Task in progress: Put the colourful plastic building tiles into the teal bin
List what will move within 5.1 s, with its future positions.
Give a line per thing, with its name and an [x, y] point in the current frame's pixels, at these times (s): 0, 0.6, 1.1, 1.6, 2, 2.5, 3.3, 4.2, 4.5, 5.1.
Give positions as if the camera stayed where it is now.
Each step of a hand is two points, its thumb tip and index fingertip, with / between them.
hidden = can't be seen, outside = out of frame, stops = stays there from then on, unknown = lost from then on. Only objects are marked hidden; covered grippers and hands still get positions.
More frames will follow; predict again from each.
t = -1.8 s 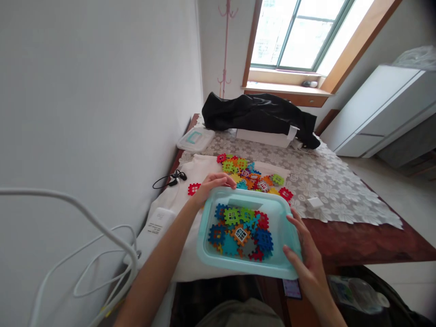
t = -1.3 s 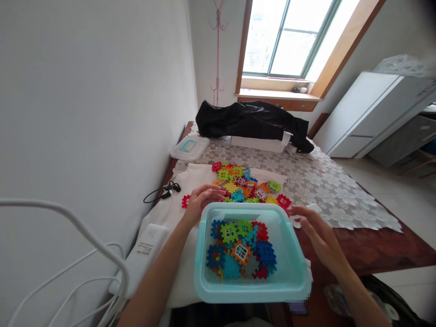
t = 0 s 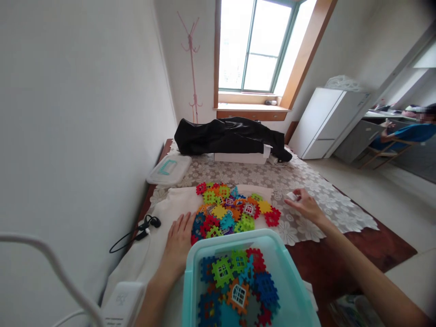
small white square case: [292, 196] [258, 170] stops
handful of red tiles: hidden hidden hidden hidden [194, 223] [174, 215] [207, 222] [226, 243] [235, 270] [235, 270]
handful of yellow, orange and red tiles: hidden hidden hidden hidden [247, 198] [252, 200] [254, 196] [259, 240] [246, 305] [246, 305]
left hand: [195, 237]/[194, 215] [197, 246]/[196, 219] [198, 241]/[200, 220] [200, 236]/[201, 216] [202, 223]/[194, 212] [180, 211]/[183, 215] [207, 246]/[209, 221] [239, 252]/[235, 230] [197, 208]/[203, 208] [219, 224]/[218, 205]
right hand: [285, 199]/[292, 195] [258, 199]/[261, 191] [261, 209]/[256, 198] [243, 217]/[242, 196] [247, 202]/[246, 194] [248, 199]/[251, 192] [247, 200]/[254, 195] [274, 276]/[257, 245] [267, 209]/[251, 201] [237, 217]/[233, 201]

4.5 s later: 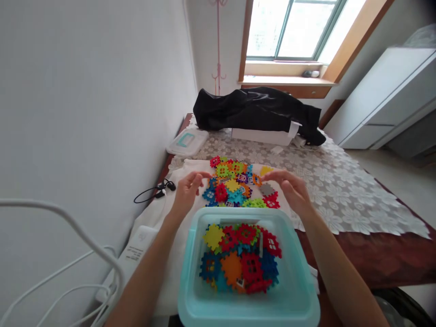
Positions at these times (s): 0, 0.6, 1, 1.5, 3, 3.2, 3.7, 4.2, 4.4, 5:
bunch of red, blue, yellow and purple tiles: [233, 191] [237, 190] [236, 190] [236, 194] [247, 230] [235, 257] stops
left hand: [206, 176]/[213, 178] [228, 196]/[229, 179] [229, 194]/[226, 178] [232, 200]/[231, 180] [213, 247]/[226, 199] [206, 241]/[226, 220] [224, 205]/[222, 185] [223, 206]/[226, 187] [220, 197]/[220, 184] [220, 203]/[217, 186]
right hand: [280, 188]/[264, 178] [247, 193]/[245, 177] [247, 188]/[247, 177] [246, 197]/[244, 182] [274, 230]/[265, 218] [289, 229]/[264, 207] [253, 207]/[254, 182] [242, 201]/[239, 196] [245, 200]/[247, 189] [249, 212]/[253, 202]

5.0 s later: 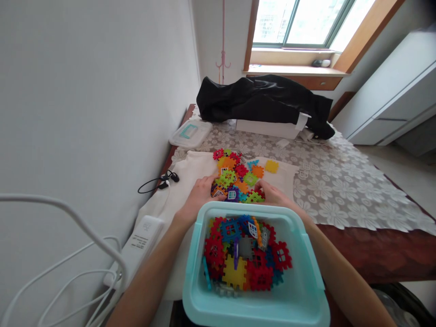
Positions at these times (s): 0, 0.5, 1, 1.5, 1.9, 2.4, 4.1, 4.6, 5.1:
handful of green and red tiles: [256, 193] [258, 194] [285, 176] [270, 257] stops
bunch of yellow, orange, green and blue tiles: hidden hidden [229, 188] [229, 188] [229, 188] [230, 188] [236, 187] [240, 179] [254, 225]
left hand: [222, 195]/[220, 179] [222, 199]/[219, 179] [220, 200]/[214, 184] [216, 212]/[215, 187] [218, 207]/[219, 184] [221, 199]/[219, 180] [239, 194]/[230, 180] [225, 177]/[217, 166] [237, 247]/[244, 225]
right hand: [252, 205]/[256, 195] [254, 202]/[252, 192] [285, 181]/[283, 166] [288, 200]/[262, 193] [263, 206]/[258, 189] [269, 199]/[265, 188] [241, 192]/[240, 183] [255, 179]/[255, 173] [299, 247]/[278, 204]

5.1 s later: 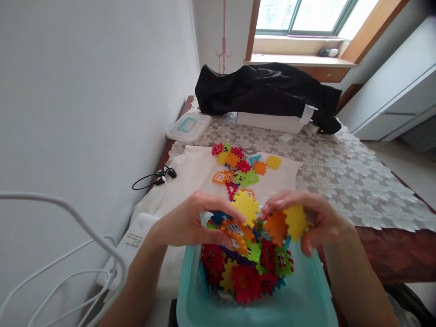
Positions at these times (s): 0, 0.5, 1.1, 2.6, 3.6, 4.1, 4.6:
bunch of yellow, orange, green and blue tiles: [253, 223] [243, 255] stops
left hand: [235, 252]/[243, 227] [223, 215]/[219, 236] [230, 201]/[234, 179] [228, 192]/[224, 169] [227, 189]/[224, 171] [229, 187]/[225, 175] [228, 188]/[224, 180]
right hand: [304, 253]/[282, 206] [257, 185]/[251, 183] [240, 198]/[236, 189] [243, 189]/[244, 170] [243, 190]/[242, 172] [245, 188]/[245, 177] [242, 194]/[242, 180]

